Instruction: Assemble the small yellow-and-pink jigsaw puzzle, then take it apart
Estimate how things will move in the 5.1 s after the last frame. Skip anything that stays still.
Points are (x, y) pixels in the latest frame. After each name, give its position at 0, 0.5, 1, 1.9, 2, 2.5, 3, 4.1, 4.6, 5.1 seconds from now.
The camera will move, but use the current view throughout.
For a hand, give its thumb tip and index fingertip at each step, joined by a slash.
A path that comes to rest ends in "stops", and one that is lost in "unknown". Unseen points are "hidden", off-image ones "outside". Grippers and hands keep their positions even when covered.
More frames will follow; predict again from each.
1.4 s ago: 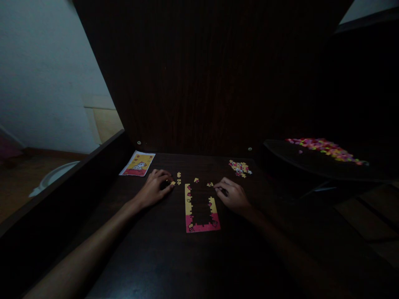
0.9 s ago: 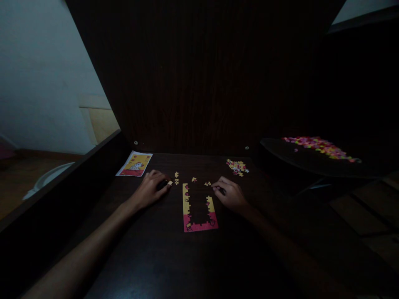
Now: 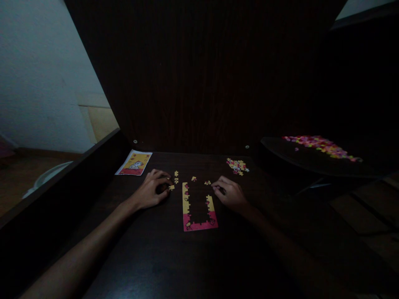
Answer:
yellow puzzle piece: (176, 180) (176, 180) (176, 182) (205, 187) (207, 187) (208, 191) stops
left hand: (169, 190)/(172, 187) (177, 182)/(176, 179) (175, 183)/(177, 181) (201, 187)/(203, 183) (203, 188)/(205, 183) (201, 190)/(205, 188) (205, 210)/(212, 202) (209, 214)/(213, 205) stops
right hand: (215, 187)/(211, 188) (215, 187)/(211, 188) (215, 188)/(211, 189) (210, 189)/(207, 188) (210, 189)/(207, 188) (210, 189)/(209, 189) (211, 191)/(209, 193) (211, 193)/(208, 195) stops

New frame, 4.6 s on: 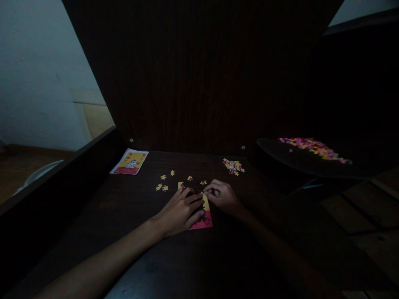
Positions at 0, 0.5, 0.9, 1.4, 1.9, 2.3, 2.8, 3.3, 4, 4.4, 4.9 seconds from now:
yellow puzzle piece: (165, 189) (165, 189) (165, 189) (165, 189) (165, 189) (165, 189) (168, 185) (196, 185) (202, 190) stops
left hand: (205, 213)/(208, 203) (205, 213)/(208, 204) (193, 197)/(200, 192) (150, 180)/(156, 179) (156, 190)/(160, 187) (161, 190)/(163, 185) (168, 185)/(167, 186) (195, 183)/(196, 184) (203, 186)/(204, 189) (202, 189)/(204, 189) (197, 179)/(198, 182)

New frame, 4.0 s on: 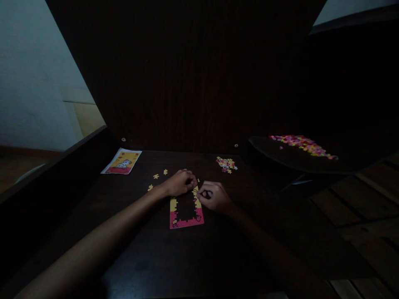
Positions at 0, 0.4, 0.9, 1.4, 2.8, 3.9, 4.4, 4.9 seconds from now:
left hand: (196, 185)/(197, 187) (195, 187)/(196, 188) (190, 178)/(190, 181) (175, 207)/(175, 185) (169, 222)/(175, 192) (153, 201)/(160, 185) (153, 194)/(155, 192) (153, 194)/(156, 191)
right hand: (199, 195)/(198, 197) (199, 195)/(198, 197) (200, 195)/(198, 197) (198, 195)/(196, 195) (197, 223)/(193, 200) (199, 182)/(199, 182) (195, 184)/(195, 184) (196, 183)/(194, 183)

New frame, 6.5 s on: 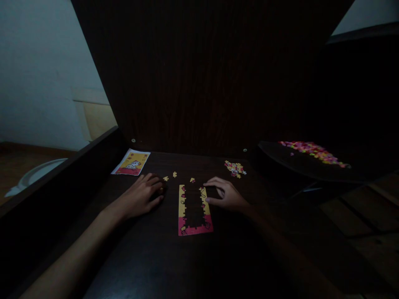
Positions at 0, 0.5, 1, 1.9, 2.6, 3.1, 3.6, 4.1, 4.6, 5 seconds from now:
yellow-and-pink puzzle piece: (192, 180) (192, 180) (192, 180) (199, 178) (202, 184) stops
yellow puzzle piece: hidden (161, 190) (161, 191) (163, 191) (163, 191) (163, 191) (165, 191) (166, 190) (184, 186) (197, 185)
left hand: (162, 196)/(165, 192) (158, 195)/(164, 186) (160, 192)/(163, 189) (158, 191)/(164, 190) (159, 191)/(161, 192) (160, 191)/(161, 191) (163, 190)/(161, 192) (164, 191)/(163, 192) (184, 187)/(183, 187) (196, 186)/(194, 186)
right hand: (206, 200)/(202, 187) (206, 206)/(202, 188) (205, 190)/(202, 187) (198, 180)/(200, 180) (203, 186)/(202, 185) stops

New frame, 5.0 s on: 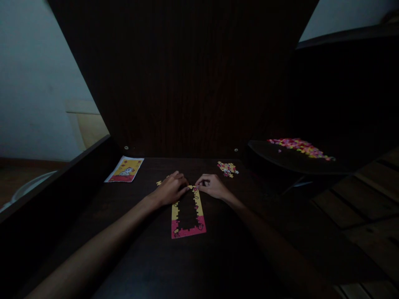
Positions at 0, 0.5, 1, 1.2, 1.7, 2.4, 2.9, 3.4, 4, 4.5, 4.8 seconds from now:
yellow puzzle piece: (168, 178) (168, 178) (168, 178) (168, 178) (168, 178) (171, 178) (184, 186) (182, 189) stops
left hand: (189, 188)/(188, 188) (191, 188)/(189, 189) (189, 188)/(189, 187) (178, 178)/(181, 179) (164, 179)/(168, 176) (170, 180)/(171, 180) (181, 187)/(181, 188) (174, 187)/(175, 185) (174, 201)/(177, 194) stops
right hand: (196, 188)/(195, 187) (195, 187)/(192, 187) (196, 187)/(193, 188) (196, 188)/(192, 189) (196, 189)/(192, 190) (197, 188)/(193, 187) (196, 188)/(193, 187) (195, 188)/(192, 186) (182, 205)/(178, 193) (181, 191)/(179, 190) (181, 191)/(181, 190)

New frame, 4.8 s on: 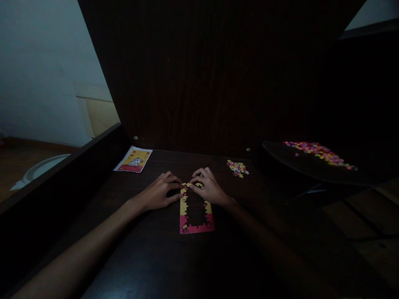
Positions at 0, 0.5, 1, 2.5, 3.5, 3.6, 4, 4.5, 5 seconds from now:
left hand: (183, 196)/(185, 190) (183, 196)/(186, 189) (184, 196)/(185, 189) (194, 185)/(196, 186) (188, 195)/(193, 190) (188, 195)/(192, 190) (188, 195)/(193, 190) (188, 195)/(194, 188) (187, 193)/(190, 185)
right hand: (189, 186)/(189, 185) (188, 186)/(186, 184) (189, 187)/(186, 186) (202, 186)/(199, 185) (202, 187)/(199, 187) (202, 187)/(199, 187) (200, 188)/(197, 186) (198, 193)/(190, 189) (202, 190)/(197, 182)

